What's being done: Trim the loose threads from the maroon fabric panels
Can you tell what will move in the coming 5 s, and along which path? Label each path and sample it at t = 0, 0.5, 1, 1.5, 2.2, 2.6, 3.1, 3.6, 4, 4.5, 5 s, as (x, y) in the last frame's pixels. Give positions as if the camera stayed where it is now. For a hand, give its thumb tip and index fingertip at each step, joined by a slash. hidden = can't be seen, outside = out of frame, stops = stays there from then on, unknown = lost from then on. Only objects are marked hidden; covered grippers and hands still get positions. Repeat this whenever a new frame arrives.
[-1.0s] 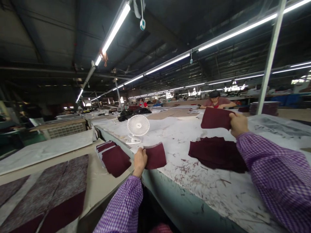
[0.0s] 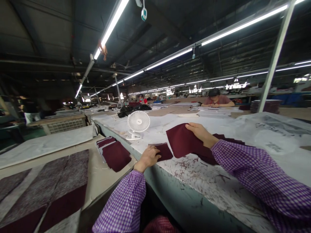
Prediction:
maroon fabric panel: (183, 140) (176, 142) (171, 178) (189, 186) (179, 177) stops
left hand: (161, 155)/(161, 152) (152, 143)/(168, 157) (165, 165)/(164, 156) (174, 157)/(174, 158) (174, 157)/(176, 157) (175, 157)/(178, 158) (174, 158)/(178, 156) (175, 157)/(179, 158) (177, 155)/(180, 158) (176, 157)/(179, 158) (169, 160)/(172, 162)
right hand: (185, 127)/(184, 129) (178, 131)/(176, 133) (171, 159)/(168, 149) (179, 165)/(174, 158) (182, 157)/(180, 153) (183, 156)/(181, 157) (183, 156)/(180, 157) (183, 156)/(178, 156) (182, 154)/(176, 153) (181, 156)/(178, 157) (183, 157)/(177, 160)

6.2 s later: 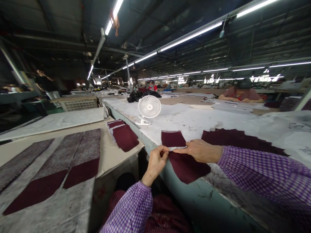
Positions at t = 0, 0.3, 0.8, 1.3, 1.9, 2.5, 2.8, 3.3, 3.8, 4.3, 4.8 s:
maroon fabric panel: (188, 166) (188, 166) (188, 165) (194, 159) (228, 145) hidden hidden hidden hidden hidden hidden
maroon fabric panel: (173, 138) (173, 138) (173, 138) (173, 138) (173, 138) (182, 162) (182, 160) (180, 160) (182, 160) stops
left hand: (168, 152)/(170, 152) (167, 151)/(168, 152) (166, 147)/(168, 158) (169, 144)/(171, 149) (174, 147)/(175, 151) (177, 142)/(178, 142) (179, 142)/(181, 144) (179, 143)/(179, 143) (181, 141)/(184, 143) (183, 142)/(186, 145) (184, 143)/(186, 146)
right hand: (191, 151)/(174, 150) (187, 149)/(173, 152) (183, 149)/(169, 147) (193, 140)/(191, 143) (221, 124)/(216, 124) (196, 163)/(188, 158) (196, 163)/(188, 159) (196, 162)/(188, 158) (192, 148)/(189, 147) (192, 148)/(190, 150) (192, 147)/(184, 139)

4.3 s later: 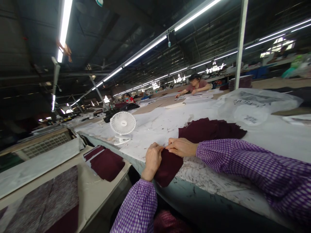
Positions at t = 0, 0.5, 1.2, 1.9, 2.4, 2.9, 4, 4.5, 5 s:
maroon fabric panel: (168, 167) (168, 166) (167, 165) (166, 166) (167, 169) (169, 168) (175, 160) (173, 162) (173, 163)
left hand: (161, 148)/(166, 149) (162, 148)/(166, 150) (155, 154)/(160, 154) (152, 157)/(156, 157) (150, 160)/(155, 157) (152, 160)/(156, 158) (156, 155)/(158, 154) (153, 158)/(157, 160) (153, 157)/(156, 158)
right hand: (170, 150)/(169, 153) (169, 150)/(161, 145) (168, 149)/(163, 150) (165, 141)/(161, 141) (163, 155)/(158, 147) (165, 158)/(161, 153) (167, 150)/(162, 152) (165, 154)/(159, 156) (168, 155)/(156, 158)

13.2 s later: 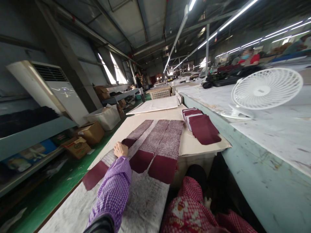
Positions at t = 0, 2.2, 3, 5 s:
long maroon panel with gray interfacing: (132, 138) (143, 119) (302, 137) outside
left hand: (125, 143)/(121, 142) (140, 119)/(139, 118) outside outside

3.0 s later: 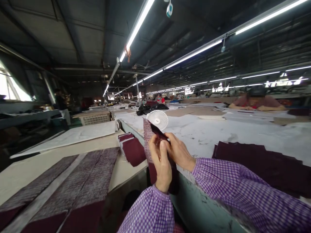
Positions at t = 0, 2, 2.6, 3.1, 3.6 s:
long maroon panel with gray interfacing: (155, 148) (187, 155) (186, 155) (184, 152) (182, 152)
left hand: (161, 143)/(157, 136) (179, 155)/(181, 154) (179, 156)/(181, 155) (175, 145)/(177, 147) unknown

